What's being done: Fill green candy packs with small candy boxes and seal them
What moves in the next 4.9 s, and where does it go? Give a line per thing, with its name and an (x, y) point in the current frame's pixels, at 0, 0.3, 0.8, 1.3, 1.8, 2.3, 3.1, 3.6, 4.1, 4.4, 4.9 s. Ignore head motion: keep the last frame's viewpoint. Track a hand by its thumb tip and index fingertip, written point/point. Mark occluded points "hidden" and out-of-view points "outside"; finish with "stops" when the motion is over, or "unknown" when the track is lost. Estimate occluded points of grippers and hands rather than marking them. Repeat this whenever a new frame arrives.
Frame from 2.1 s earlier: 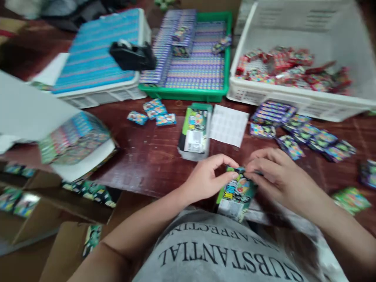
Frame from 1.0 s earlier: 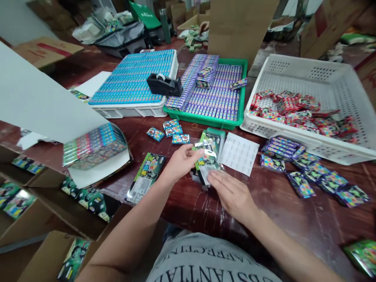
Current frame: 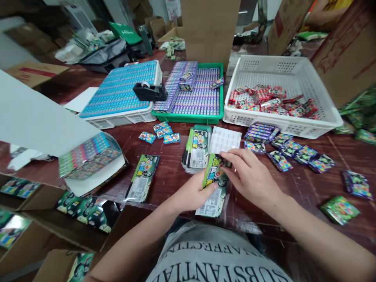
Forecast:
green candy pack: (214, 186) (206, 198) (202, 172) (204, 194) (203, 202) (207, 204) (189, 202) (202, 197) (211, 193) (219, 163) (236, 166)
blue candy box: (172, 139) (172, 139) (172, 139) (172, 139) (172, 139) (172, 139) (172, 139) (169, 140) (247, 163) (267, 187) (280, 176)
left hand: (219, 184)/(224, 174) (215, 197)/(222, 187) (203, 165)/(200, 161) (196, 174)/(191, 164) (188, 175)/(188, 168) (198, 175)/(198, 175) (183, 177)/(183, 177) (204, 174)/(209, 176) (207, 168)/(213, 169) (211, 143)/(208, 143) (218, 149)/(216, 147)
right hand: (226, 166)/(220, 153) (221, 177)/(225, 176) (215, 173)/(214, 167) (207, 170)/(211, 151) (208, 174)/(205, 160) (209, 174)/(211, 174) (172, 147)/(178, 148) (176, 145)/(171, 139) (253, 167)/(246, 156) (272, 205)/(273, 181) (274, 186)/(291, 166)

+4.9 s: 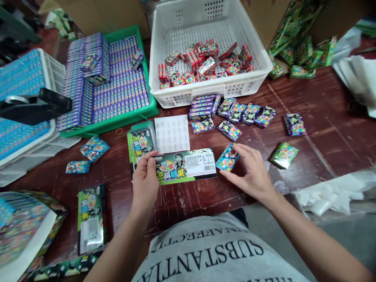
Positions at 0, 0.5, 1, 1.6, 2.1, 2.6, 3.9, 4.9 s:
green candy pack: (184, 166) (189, 172) (194, 165) (193, 167) (197, 168) hidden (194, 168) (197, 171)
blue candy box: (227, 158) (228, 174) hidden hidden hidden hidden hidden hidden
purple candy box: (229, 130) (229, 130) (229, 130) (229, 150) (227, 161) hidden hidden hidden
red candy box: hidden hidden hidden hidden hidden hidden (234, 161) (227, 170)
left hand: (155, 158)/(157, 153) (164, 156)/(165, 153) (165, 164)/(167, 158) (163, 165)/(165, 159) (168, 164)/(170, 159) unknown
right hand: (224, 171)/(231, 145) (233, 190)/(223, 161) (228, 170)/(224, 158) (235, 143)/(232, 133) (227, 160)/(228, 154) (275, 142)/(287, 119) (233, 175)/(237, 147) (275, 165)/(283, 140)

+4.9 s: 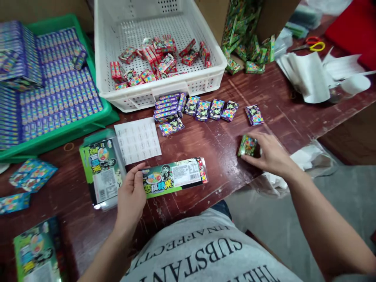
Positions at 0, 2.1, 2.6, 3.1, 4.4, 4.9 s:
green candy pack: (172, 177) (146, 190) (158, 209) (150, 216) (143, 197) (143, 197)
green candy box: (248, 147) (176, 167) hidden hidden hidden hidden
right hand: (242, 158)/(246, 133) (178, 184)/(175, 156) (166, 181)/(167, 163) (159, 183)/(153, 176) (140, 135)/(134, 122) (127, 129)/(129, 125)

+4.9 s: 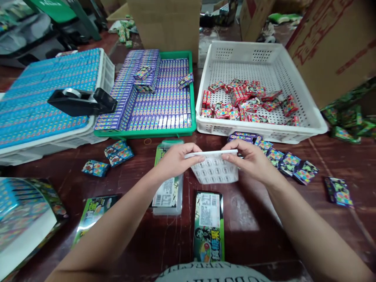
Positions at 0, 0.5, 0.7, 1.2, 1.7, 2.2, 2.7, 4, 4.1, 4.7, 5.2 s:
green candy pack: (209, 227) (209, 227) (209, 227) (209, 227) (209, 227) (212, 235) (215, 258) (198, 261) (173, 261) (86, 233) (82, 244)
green candy pack: (167, 184) (167, 184) (167, 184) (167, 184) (167, 184) (167, 184) (167, 184) (167, 184) (167, 184) (167, 184) (185, 228)
white sticker sheet: (214, 166) (208, 170) (207, 168) (204, 167) (206, 167) stops
left hand: (204, 159)/(202, 159) (192, 144)/(189, 159) (194, 153)/(194, 156) (192, 152)/(192, 155) unknown
right hand: (224, 158)/(223, 152) (224, 152)/(227, 162) (225, 153)/(223, 150) (228, 151)/(225, 148) (226, 156)/(226, 130) (217, 205)/(214, 172) (220, 221)/(221, 195) (213, 227)/(213, 212) (181, 230)/(179, 223) (177, 229)/(168, 219) (192, 219)/(188, 193)

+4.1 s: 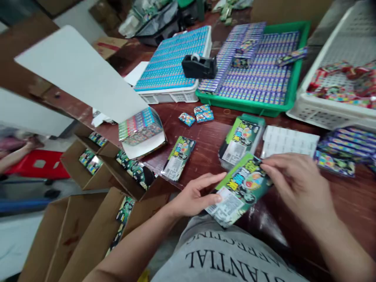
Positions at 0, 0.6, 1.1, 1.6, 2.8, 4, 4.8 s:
green candy pack: (240, 190) (178, 149) (175, 152) stops
green candy pack: (241, 141) (241, 141) (252, 178) (263, 184) (231, 190) (237, 192) (220, 176)
left hand: (221, 202)/(227, 177) (186, 154)/(184, 146) (267, 182)/(279, 164) (280, 184)/(278, 176) (218, 159)/(220, 151) (231, 160)/(232, 162) (227, 162)/(231, 159)
right hand: (264, 169)/(262, 164) (240, 177)/(233, 168) (283, 163)/(287, 142) (314, 182)/(311, 157) (240, 166)/(234, 158) (250, 176)/(243, 168) unknown

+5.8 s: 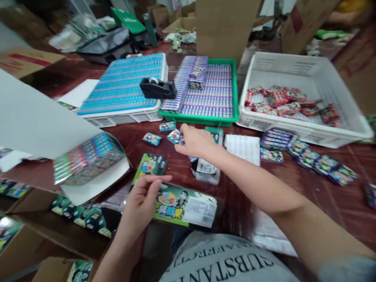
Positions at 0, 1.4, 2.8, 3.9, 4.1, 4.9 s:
green candy pack: (183, 206) (226, 197) (243, 198) (248, 170) (244, 168) (234, 154)
purple candy box: hidden (304, 189) hidden (322, 167) (315, 160) hidden
blue candy box: (176, 137) (262, 181) (280, 205) hidden hidden hidden
left hand: (164, 181)/(165, 182) (205, 177)/(200, 180) (223, 179)/(217, 182) (228, 152)/(222, 154) (224, 149)/(217, 151) (213, 138)/(209, 143)
right hand: (182, 147)/(187, 134) (279, 202)/(265, 172) (289, 219)/(274, 194) (305, 177)/(298, 174) (294, 168)/(286, 169) (276, 94)/(295, 85)

